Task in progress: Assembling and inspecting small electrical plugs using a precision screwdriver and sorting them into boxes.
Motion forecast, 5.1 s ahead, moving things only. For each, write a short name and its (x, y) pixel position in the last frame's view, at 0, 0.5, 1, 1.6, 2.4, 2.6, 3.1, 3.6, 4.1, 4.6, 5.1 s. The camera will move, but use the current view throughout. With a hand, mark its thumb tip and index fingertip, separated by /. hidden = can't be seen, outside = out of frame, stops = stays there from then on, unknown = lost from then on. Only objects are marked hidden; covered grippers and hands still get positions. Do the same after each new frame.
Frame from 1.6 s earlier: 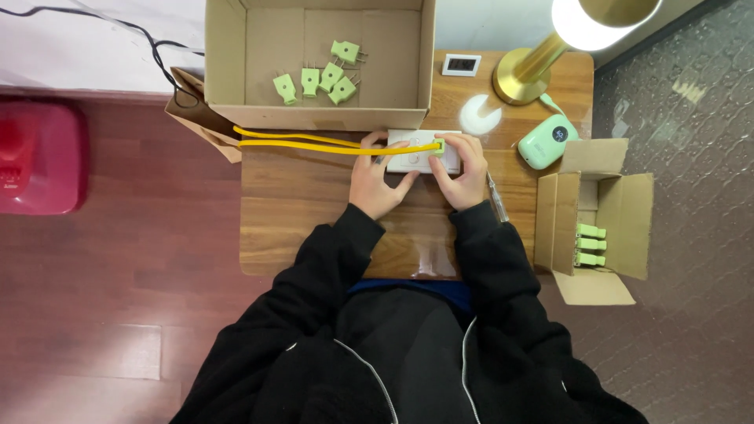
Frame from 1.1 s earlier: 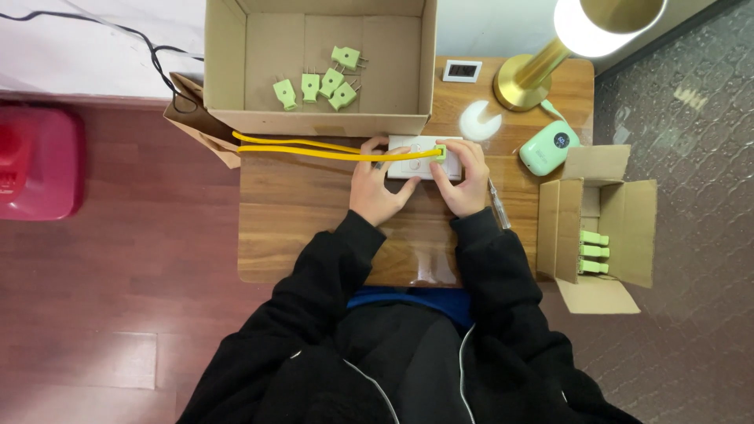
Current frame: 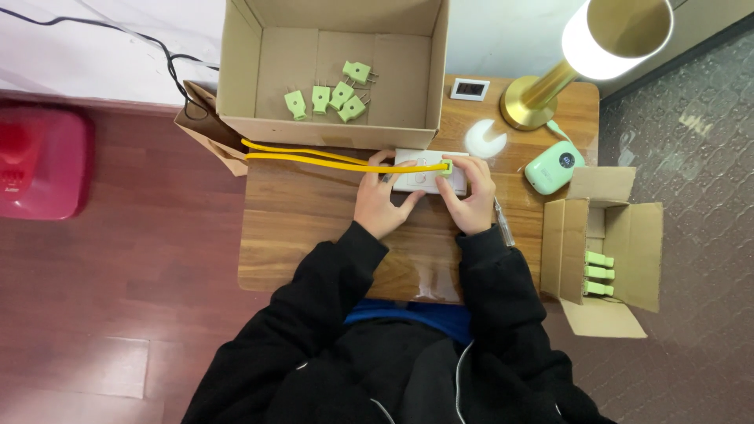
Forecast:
right hand: (438, 175)/(447, 160) (438, 175)/(447, 159) (438, 176)/(446, 159) (438, 174)/(447, 158) (389, 387)/(389, 386) outside outside (391, 282)/(398, 305) (440, 176)/(450, 154) stops

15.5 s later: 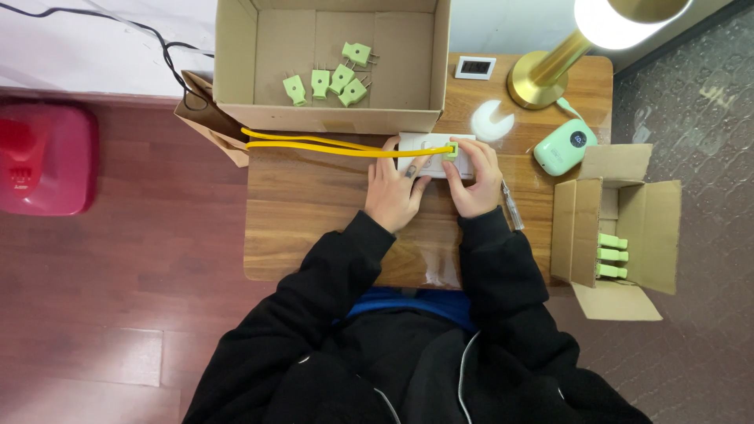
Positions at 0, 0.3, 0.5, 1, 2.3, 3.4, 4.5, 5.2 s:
green plug with yellow cable: (451, 151) (452, 151) (451, 151) (452, 151) (453, 151) (431, 224) (426, 221) (425, 220)
clear-handled screwdriver: (510, 200) (510, 200) (510, 200) (510, 200) (510, 200) (510, 200) (506, 212) (453, 212)
left hand: (428, 176)/(429, 152) (429, 176)/(427, 158) (429, 176)/(426, 160) (428, 175)/(427, 156) (427, 177)/(413, 140) (427, 232)/(428, 219) (432, 230)/(421, 214) (432, 230)/(422, 214)
right hand: (445, 160)/(453, 142) (446, 160)/(454, 142) (445, 160)/(454, 143) (446, 159)/(456, 137) (450, 154)/(446, 140) (433, 234)/(436, 209) (491, 205)/(500, 207) (438, 204)/(465, 215)

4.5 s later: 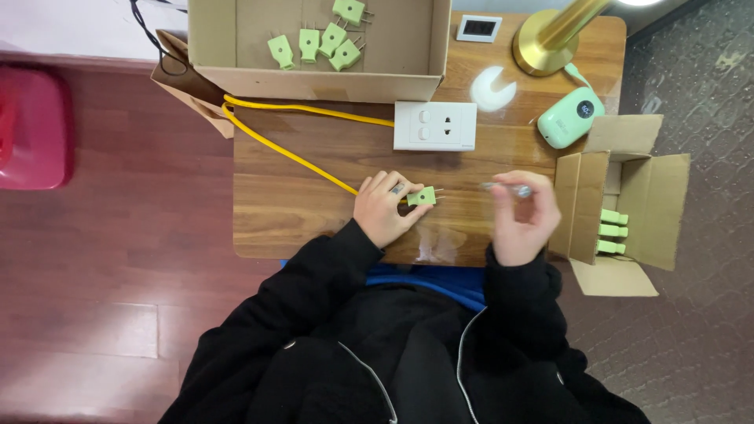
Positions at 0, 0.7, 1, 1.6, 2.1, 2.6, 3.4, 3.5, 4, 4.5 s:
clear-handled screwdriver: (509, 188) (453, 188) (447, 192) (442, 197) (439, 194) (444, 195) (442, 195) (441, 200) (441, 194) (443, 194)
right hand: (494, 181)/(503, 183) (436, 179)/(464, 191) (428, 179)/(458, 197) (438, 193)/(425, 188) (434, 193)/(439, 189) (429, 198)/(439, 188) (449, 193)/(430, 178) (434, 204)/(435, 182) (448, 193)/(431, 177) (448, 191)/(433, 186)

